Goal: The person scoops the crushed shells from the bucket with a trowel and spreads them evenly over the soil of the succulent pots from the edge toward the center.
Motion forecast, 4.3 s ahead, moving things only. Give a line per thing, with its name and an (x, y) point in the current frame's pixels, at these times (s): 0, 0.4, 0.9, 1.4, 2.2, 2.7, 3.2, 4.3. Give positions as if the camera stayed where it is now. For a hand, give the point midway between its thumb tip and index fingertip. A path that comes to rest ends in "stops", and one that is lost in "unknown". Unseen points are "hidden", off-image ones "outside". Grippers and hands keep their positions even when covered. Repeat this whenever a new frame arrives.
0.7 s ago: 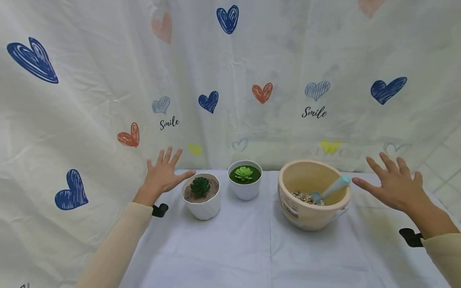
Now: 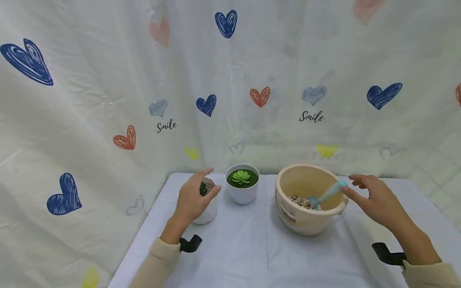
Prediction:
light blue trowel: (326, 195) (326, 195) (320, 193) (316, 192) (318, 194) (317, 192) (316, 190) (320, 185)
left hand: (223, 178) (265, 193) (284, 186) (289, 182) stops
right hand: (353, 183) (346, 186) (333, 184) (326, 187) (331, 189) (333, 188) (335, 181) (346, 176)

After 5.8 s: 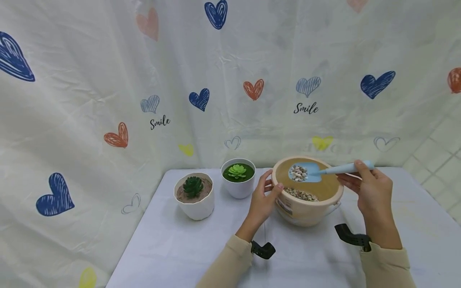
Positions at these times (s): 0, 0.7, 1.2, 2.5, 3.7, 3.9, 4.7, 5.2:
light blue trowel: (328, 170) (325, 169) (310, 171) (245, 166) (231, 171) stops
left hand: (283, 176) (272, 176) (240, 182) (198, 185) (194, 190) stops
right hand: (361, 162) (358, 162) (341, 163) (270, 152) (249, 157) (247, 157) (242, 157) (242, 157)

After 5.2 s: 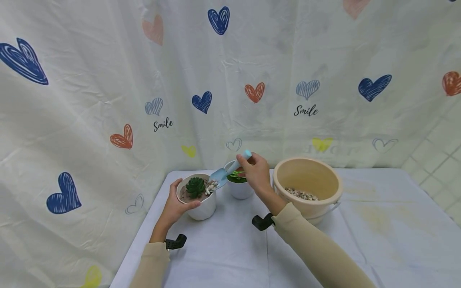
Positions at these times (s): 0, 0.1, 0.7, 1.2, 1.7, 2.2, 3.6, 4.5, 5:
light blue trowel: (230, 170) (230, 171) (229, 169) (229, 169) (228, 168) (228, 167) (243, 162) (325, 173) (312, 180)
left hand: (195, 191) (195, 191) (195, 190) (193, 191) (191, 191) (190, 189) (185, 186) (265, 189) (291, 185)
right hand: (244, 157) (244, 157) (243, 157) (242, 157) (240, 158) (240, 157) (262, 150) (345, 161) (320, 167)

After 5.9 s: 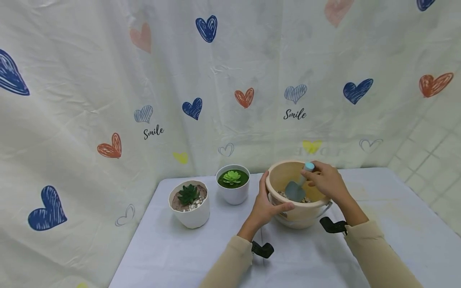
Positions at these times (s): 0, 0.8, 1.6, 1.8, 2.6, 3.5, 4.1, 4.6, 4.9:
light blue trowel: (300, 182) (298, 187) (299, 189) (300, 187) (302, 178) (307, 175) stops
right hand: (308, 171) (309, 173) (309, 172) (311, 170) (322, 161) (333, 162) stops

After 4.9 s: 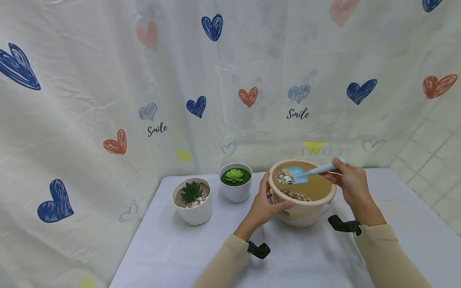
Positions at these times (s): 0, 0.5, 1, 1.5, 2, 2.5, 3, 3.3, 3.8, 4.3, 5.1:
light blue trowel: (311, 172) (307, 167) (289, 163) (269, 164) (252, 167) (240, 170) (233, 175) (230, 176) stops
left hand: (285, 185) (267, 194) (224, 186) (196, 183) (193, 191) (191, 194) unknown
right hand: (339, 160) (336, 154) (315, 150) (294, 152) (276, 154) (262, 156) (253, 160) (250, 161) (245, 162) stops

